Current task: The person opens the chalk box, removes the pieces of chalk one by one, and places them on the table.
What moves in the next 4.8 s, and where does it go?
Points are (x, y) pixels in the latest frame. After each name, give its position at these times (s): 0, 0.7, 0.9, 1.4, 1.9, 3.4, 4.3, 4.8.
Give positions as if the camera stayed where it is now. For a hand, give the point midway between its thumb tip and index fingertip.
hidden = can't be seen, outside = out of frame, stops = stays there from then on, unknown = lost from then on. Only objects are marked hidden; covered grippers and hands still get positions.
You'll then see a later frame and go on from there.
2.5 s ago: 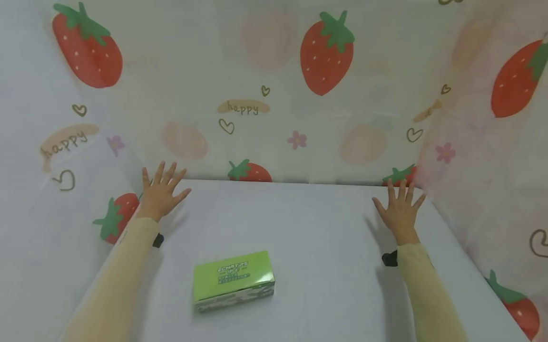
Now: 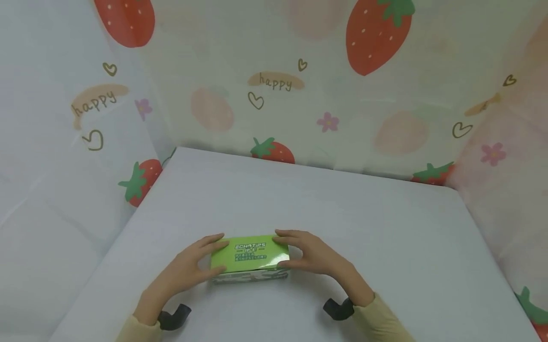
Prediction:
left hand: (229, 250) (230, 252) (229, 249) (225, 247) (221, 245) (223, 246) (222, 240) (216, 239)
right hand: (273, 247) (270, 248) (271, 247) (270, 242) (274, 229) (264, 249) (290, 231) (305, 227)

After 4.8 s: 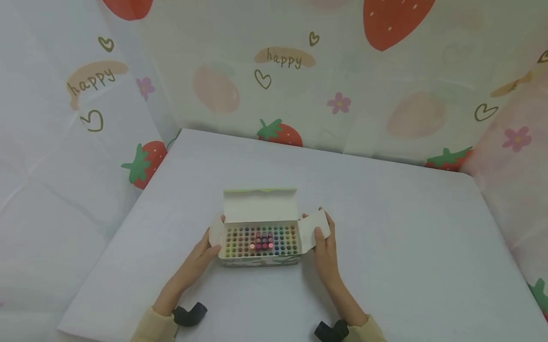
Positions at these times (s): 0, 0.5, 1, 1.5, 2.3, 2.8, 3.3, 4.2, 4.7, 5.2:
pink chalk stick: (271, 245) (271, 245) (271, 245) (271, 245) (271, 245) (271, 245) (271, 245) (271, 245) (271, 245) (265, 230)
left hand: (222, 225) (221, 226) (258, 234) (244, 229) (245, 228) (237, 224) (239, 223) stops
right hand: (312, 214) (311, 215) (276, 227) (287, 226) (289, 225) (288, 211) (288, 210) (287, 202) (273, 223) (270, 231)

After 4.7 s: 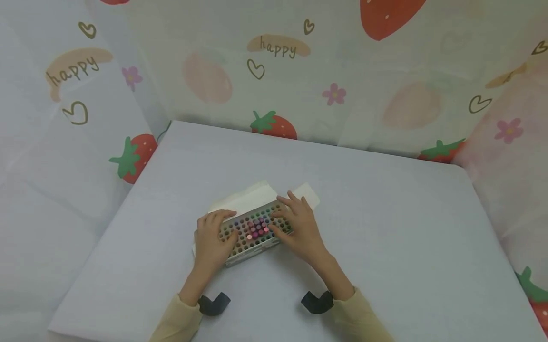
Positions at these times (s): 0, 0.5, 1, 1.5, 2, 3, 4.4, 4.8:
pink chalk stick: (266, 230) (264, 231) (262, 229) (271, 223) (317, 212) (327, 229) stops
right hand: (268, 219) (265, 227) (265, 222) (275, 210) (320, 197) (327, 211) (317, 213) (318, 211)

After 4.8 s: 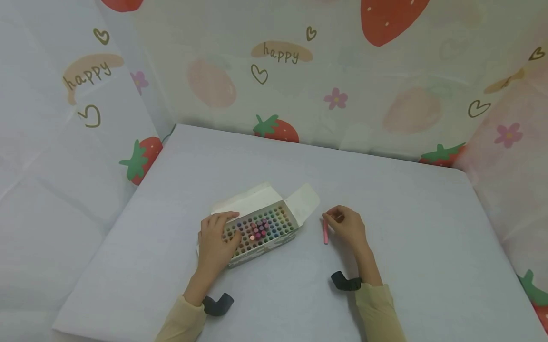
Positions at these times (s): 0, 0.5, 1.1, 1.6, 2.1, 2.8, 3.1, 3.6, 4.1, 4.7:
mauve chalk stick: hidden hidden hidden hidden (265, 227) (264, 224) (266, 221) (286, 215) (315, 211) (336, 219)
right hand: (319, 213) (317, 206) (294, 209) (266, 224) (265, 222) (265, 219) (268, 214) (289, 207) (319, 204) (338, 211)

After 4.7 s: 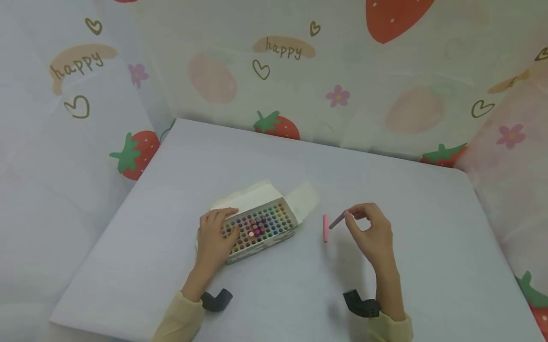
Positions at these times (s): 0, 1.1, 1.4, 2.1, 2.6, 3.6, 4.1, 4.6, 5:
mauve chalk stick: (338, 219) (334, 228) stops
peach chalk stick: (251, 234) (251, 234) (251, 234) (251, 234) (251, 234) (251, 234) (251, 234) (253, 229) (278, 215)
right hand: (340, 211) (333, 213) (329, 215) (328, 208) (319, 196) (258, 219) (249, 231) (252, 225) (279, 208)

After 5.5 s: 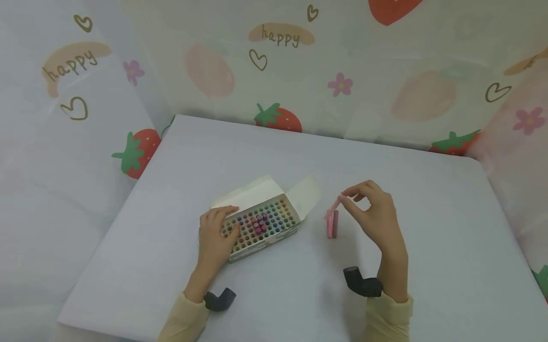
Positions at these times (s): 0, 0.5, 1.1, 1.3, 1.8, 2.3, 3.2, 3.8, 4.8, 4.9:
peach chalk stick: (334, 207) (348, 227) (345, 227) (343, 228) (342, 226) (342, 226) (342, 226) (342, 226) (342, 226) hidden
dark purple chalk stick: hidden hidden hidden hidden hidden hidden (264, 215) (264, 215) (280, 211) (287, 209)
right hand: (334, 196) (344, 213) (341, 209) (339, 210) (339, 204) (323, 187) (263, 211) (263, 211) (280, 203) (287, 203)

